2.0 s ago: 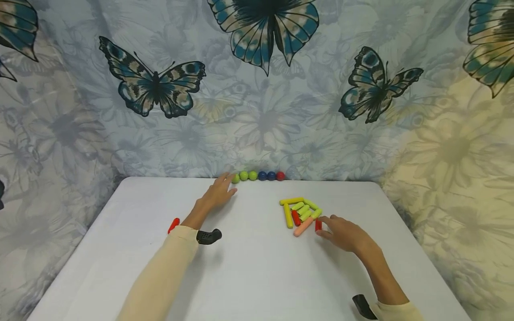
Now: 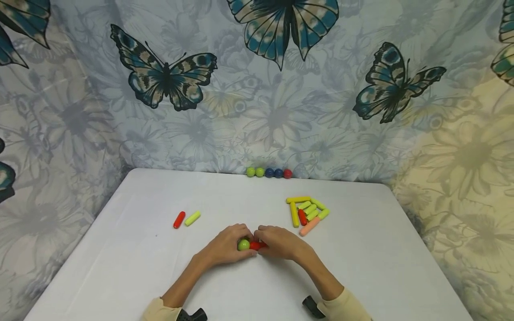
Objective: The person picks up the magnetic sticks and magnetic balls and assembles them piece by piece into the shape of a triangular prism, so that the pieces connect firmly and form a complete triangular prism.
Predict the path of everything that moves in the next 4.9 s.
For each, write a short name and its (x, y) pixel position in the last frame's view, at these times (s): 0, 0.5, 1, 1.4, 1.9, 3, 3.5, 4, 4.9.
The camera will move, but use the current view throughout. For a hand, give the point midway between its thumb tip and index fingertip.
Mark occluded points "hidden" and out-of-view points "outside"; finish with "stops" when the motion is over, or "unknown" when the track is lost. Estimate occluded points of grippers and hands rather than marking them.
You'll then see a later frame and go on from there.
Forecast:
red magnetic ball: (288, 174) (288, 174) (287, 176) (285, 183) (271, 241) (274, 246) stops
short lime magnetic stick: (323, 214) (323, 214) (323, 214) (323, 214) (323, 214) (323, 214) (328, 215) (328, 210) (285, 216)
long peach magnetic stick: (309, 226) (309, 226) (309, 226) (309, 226) (309, 226) (309, 226) (314, 229) (320, 226) (320, 226)
right hand: (264, 250) (274, 203) (294, 177) (290, 185) (274, 248) (334, 212) (333, 218) (334, 214) (290, 219)

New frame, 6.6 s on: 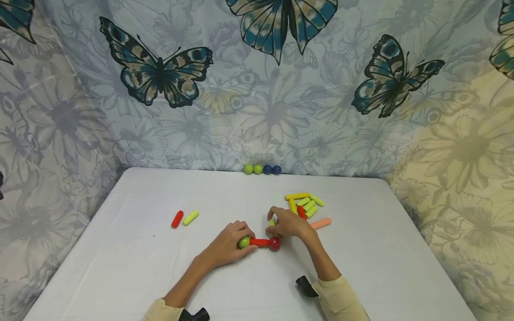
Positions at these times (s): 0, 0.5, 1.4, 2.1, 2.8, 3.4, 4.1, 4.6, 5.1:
blue magnetic ball: (276, 169) (276, 170) (275, 199) (272, 215) stops
short lime magnetic stick: (191, 218) (191, 218) (191, 218) (191, 218) (191, 218) (191, 218) (191, 218) (195, 214) (241, 226)
left hand: (263, 246) (262, 246) (262, 247) (262, 246) (262, 246) (262, 246) (262, 243) (201, 215) (250, 221)
right hand: (275, 226) (284, 170) (276, 201) (273, 221) (279, 237) (276, 246) stops

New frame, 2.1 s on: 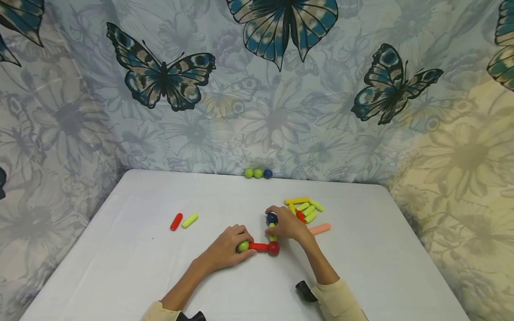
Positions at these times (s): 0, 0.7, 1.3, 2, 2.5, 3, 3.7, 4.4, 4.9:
blue magnetic ball: (271, 218) (271, 218) (271, 218) (271, 218) (271, 218) (271, 218) (267, 219) (259, 222) (258, 220)
short lime magnetic stick: (190, 221) (190, 221) (190, 221) (190, 221) (195, 217) (240, 229) (246, 229) (249, 233) (250, 233)
left hand: (261, 250) (261, 250) (261, 250) (261, 247) (201, 218) (249, 225) (255, 229) (258, 232) (255, 245)
right hand: (272, 225) (278, 241) (275, 250) stops

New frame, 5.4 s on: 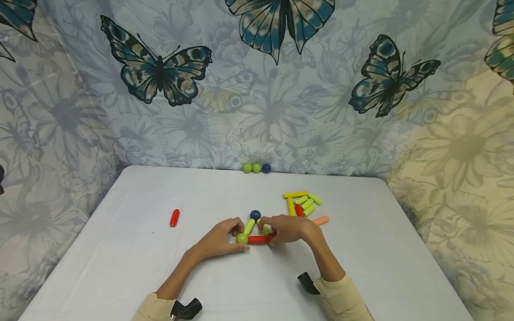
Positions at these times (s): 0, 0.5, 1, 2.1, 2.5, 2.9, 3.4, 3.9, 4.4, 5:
short lime magnetic stick: (309, 210) (308, 211) (308, 212) (254, 222) (244, 232) stops
right hand: (274, 240) (308, 206) (318, 213) (261, 225) (249, 233) (250, 235) (250, 235) (274, 212) (314, 210) (310, 208)

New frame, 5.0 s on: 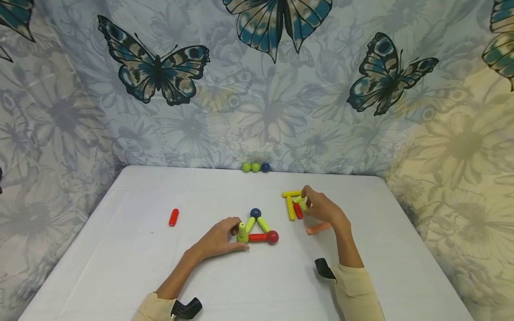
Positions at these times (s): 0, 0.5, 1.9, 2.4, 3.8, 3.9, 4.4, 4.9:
short lime magnetic stick: (304, 203) (277, 225) (273, 231) stops
blue magnetic ball: (265, 167) (265, 167) (265, 167) (268, 171) (275, 222) stops
left hand: (251, 242) (252, 241) (251, 240) (251, 241) (251, 239) (251, 240) (250, 240) (248, 224)
right hand: (309, 207) (282, 228) (273, 172) (275, 173) (278, 227) (280, 226) (280, 239) (280, 240)

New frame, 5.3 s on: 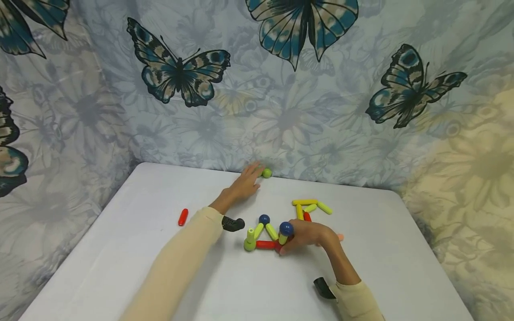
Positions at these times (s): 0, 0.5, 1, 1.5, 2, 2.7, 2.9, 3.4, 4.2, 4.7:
green magnetic ball: (252, 183) (245, 198) (236, 215) (250, 224) stops
short red magnetic stick: (307, 217) (307, 217) (307, 217) (307, 217) (307, 217) (308, 218) (317, 219) (317, 219) (269, 223) (267, 225)
left hand: (269, 176) (254, 188) (250, 214) (264, 229) (259, 242) stops
right hand: (290, 249) (290, 248) (290, 247) (288, 249) (290, 249) (314, 223) (318, 229) (322, 223) (277, 227) (279, 224)

